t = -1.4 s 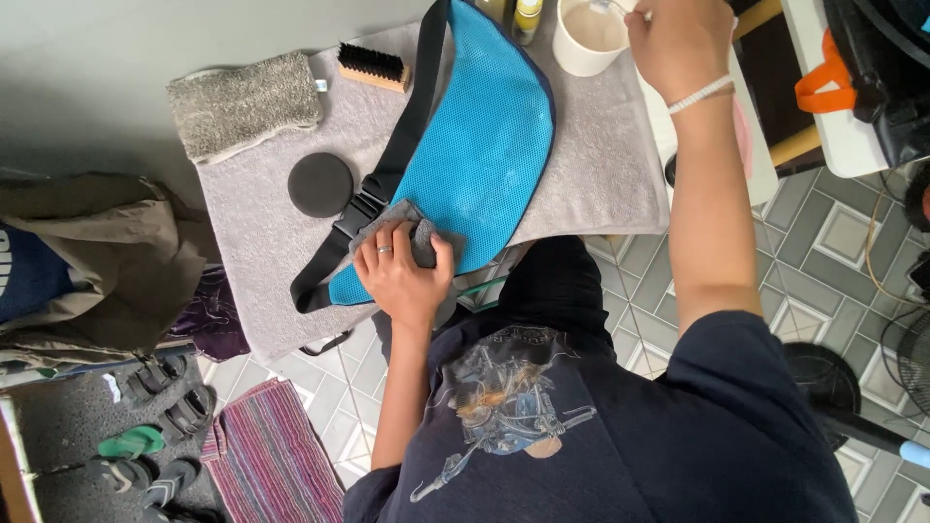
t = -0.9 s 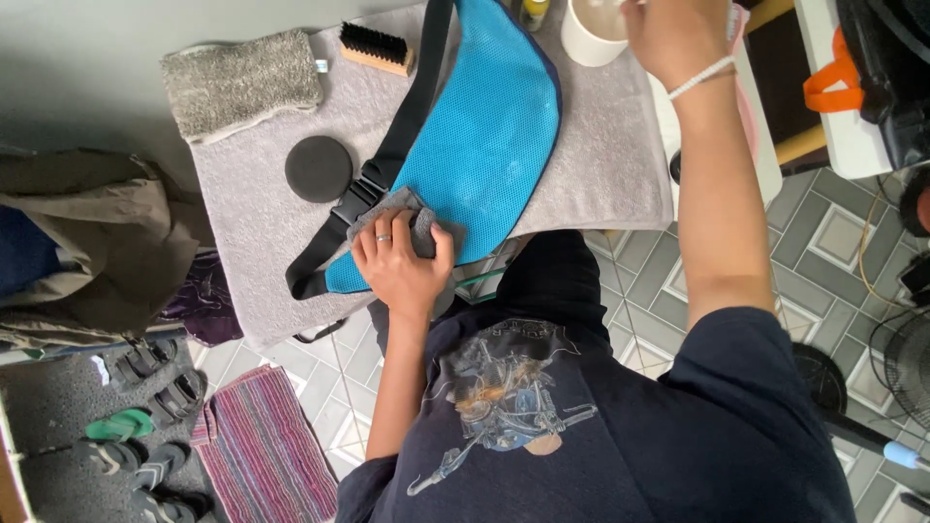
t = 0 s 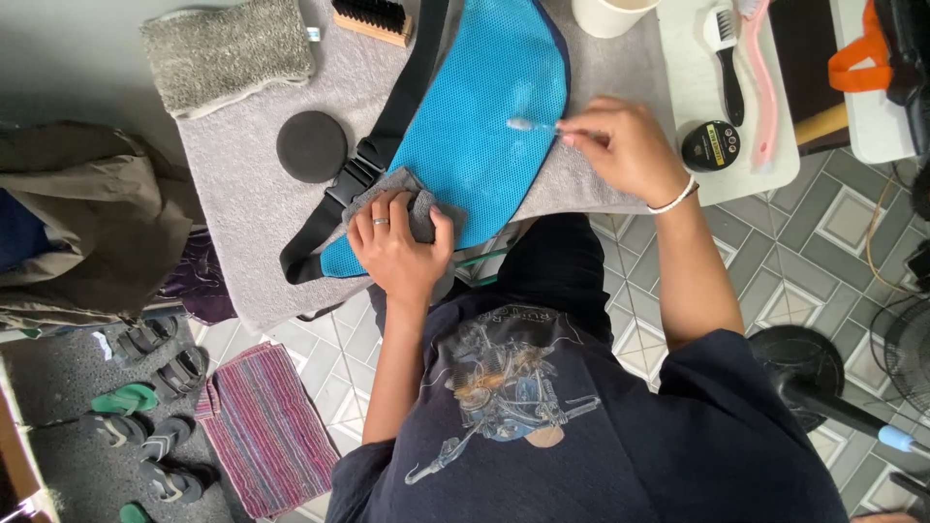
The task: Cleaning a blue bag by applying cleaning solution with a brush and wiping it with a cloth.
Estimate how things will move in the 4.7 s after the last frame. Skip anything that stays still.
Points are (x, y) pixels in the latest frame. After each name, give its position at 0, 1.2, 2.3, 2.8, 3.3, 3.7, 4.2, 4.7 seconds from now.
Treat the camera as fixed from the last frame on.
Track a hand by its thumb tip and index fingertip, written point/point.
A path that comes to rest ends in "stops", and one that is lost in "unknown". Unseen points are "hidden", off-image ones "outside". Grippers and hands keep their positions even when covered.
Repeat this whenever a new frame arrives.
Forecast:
clear toothbrush: (555, 128) (544, 126) (513, 122) (562, 77) (617, 26) outside (542, 109) (520, 125)
right hand: (565, 137)/(556, 130) (555, 134)/(546, 128) (532, 111)/(526, 111) unknown

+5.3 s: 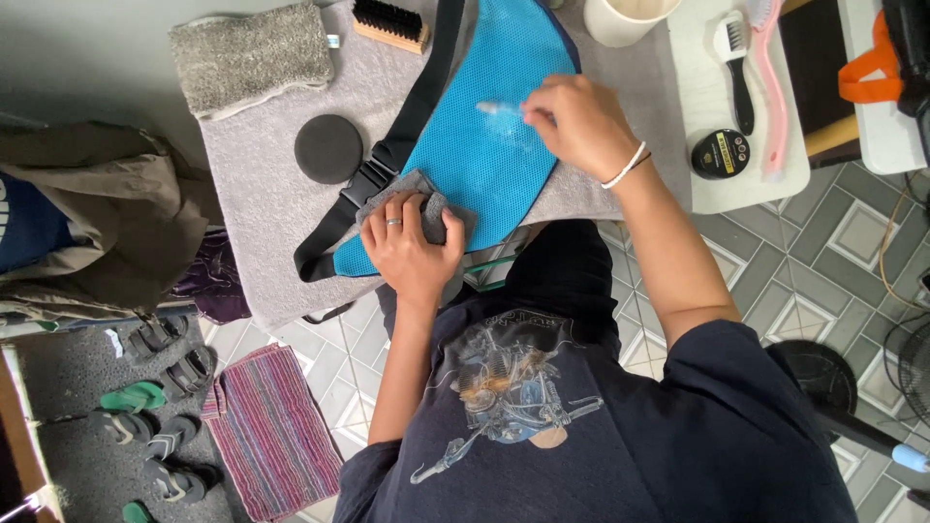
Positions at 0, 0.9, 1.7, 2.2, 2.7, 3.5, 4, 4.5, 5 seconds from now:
clear toothbrush: (523, 112) (534, 124) (529, 120) outside outside (593, 79) (581, 122) (581, 129) (577, 117)
right hand: (534, 111)/(532, 111) (544, 121)/(542, 122) (543, 114)/(537, 114) outside outside (602, 91)/(594, 82) (594, 127)/(586, 116) (597, 134)/(590, 125) (581, 131)/(575, 124)

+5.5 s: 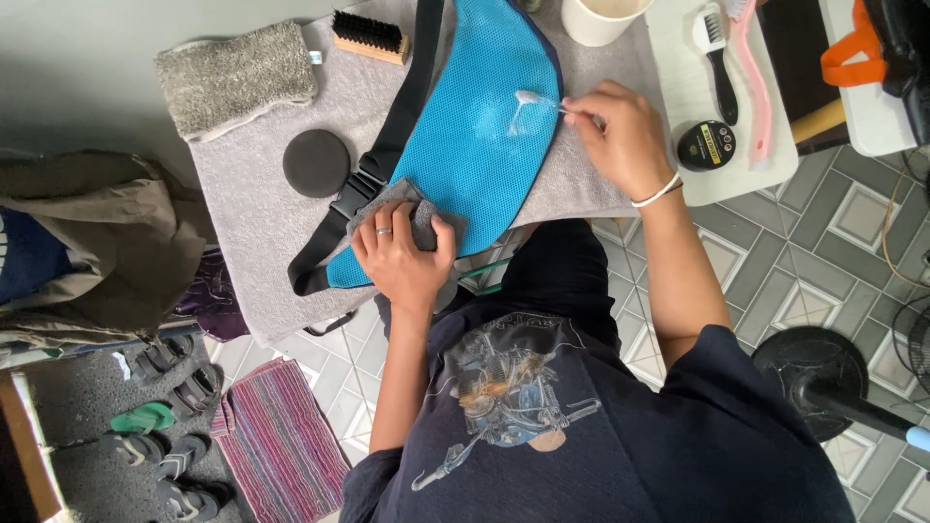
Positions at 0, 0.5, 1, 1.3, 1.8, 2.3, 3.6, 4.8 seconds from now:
clear toothbrush: (561, 108) (550, 125) (549, 140) (547, 131) (548, 145) (555, 138) outside outside
right hand: (568, 122)/(560, 113) (563, 128)/(556, 121) (567, 139)/(557, 143) (556, 146)/(549, 147) (554, 162)/(546, 165) (565, 155)/(558, 158) outside outside

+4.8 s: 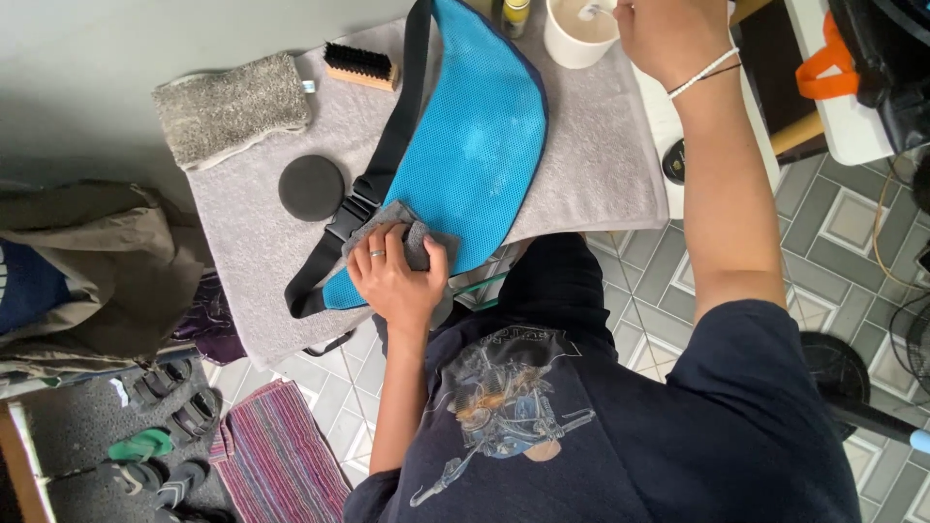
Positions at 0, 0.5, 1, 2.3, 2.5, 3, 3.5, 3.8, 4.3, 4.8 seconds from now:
clear toothbrush: (613, 12) (566, 99) (560, 117) (554, 109) (549, 113) (537, 126) (534, 115) (547, 118) (589, 138) (594, 133)
right hand: (627, 0)/(635, 7) (581, 101)/(572, 93) (579, 129)/(564, 122) (563, 125)/(552, 116) (561, 129)/(548, 120) (553, 128)/(541, 119) (546, 130)/(536, 118) (551, 141)/(541, 124) (573, 155)/(564, 145) (602, 142)/(596, 135)

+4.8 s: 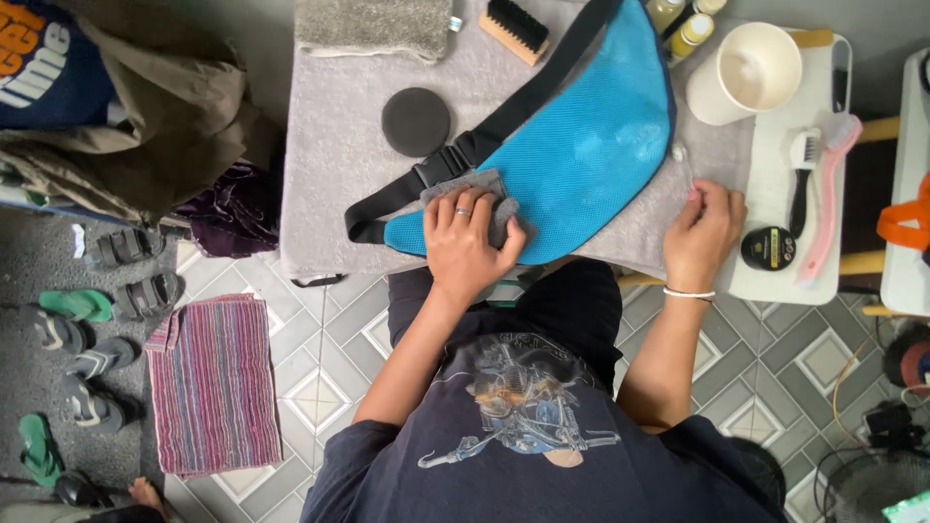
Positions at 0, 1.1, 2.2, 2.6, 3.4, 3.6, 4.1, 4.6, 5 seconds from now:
round black sponge pad: (416, 122) (416, 122) (416, 122) (416, 122) (460, 95) (615, 99) (630, 127) (608, 167) (588, 192)
gray wiping cloth: (477, 202) (470, 204) (488, 216) (469, 230) (456, 217) (461, 237) (466, 225) (457, 223) (458, 239)
left hand: (512, 217)/(495, 198) (507, 212)/(486, 190) (475, 202)/(484, 186) (440, 182)/(452, 170) (468, 111)/(467, 68) (587, 128)/(611, 105) (625, 154)/(640, 139) (602, 188)/(608, 190) (590, 197)/(586, 208)
right hand: (693, 193)/(691, 185) (420, 120)/(414, 94) (459, 274)/(470, 243) (449, 274)/(460, 224) (446, 266)/(455, 210) (453, 266)/(461, 216) (458, 261)/(468, 230) (460, 259)/(473, 248) (456, 262)/(467, 225)

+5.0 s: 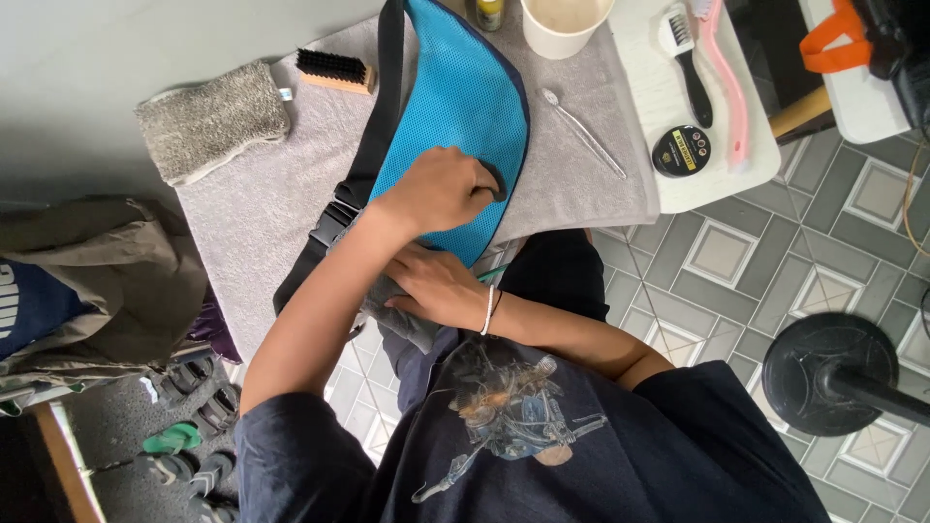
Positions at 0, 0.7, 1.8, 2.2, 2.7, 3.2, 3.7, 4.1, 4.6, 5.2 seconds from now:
clear toothbrush: (584, 134) (584, 134) (584, 134) (584, 134) (584, 134) (584, 134) (584, 134) (584, 134) (584, 134) (590, 106)
round black sponge pad: (478, 183) (457, 117) (431, 185) (488, 118) (470, 159) (265, 169) (254, 189) stops
gray wiping cloth: (381, 282) (389, 279) (386, 283) (385, 259) (381, 251) (380, 252) (386, 240) (393, 242) stops
left hand: (482, 186)/(488, 195) (459, 150)/(472, 127) (431, 181)/(432, 195) (496, 127)/(518, 106) (479, 180)/(482, 180) (258, 167)/(249, 128) (418, 272)/(386, 241) (416, 261)/(387, 232) (413, 257)/(386, 232) (400, 250)/(386, 234)
right hand: (388, 304)/(384, 265) (395, 299)/(387, 259) (395, 291)/(376, 246) (395, 286)/(389, 261) (396, 288)/(381, 264) (393, 286)/(374, 240) (412, 277)/(387, 240) (427, 271)/(409, 236) (556, 171)/(557, 157) (595, 123)/(602, 112)

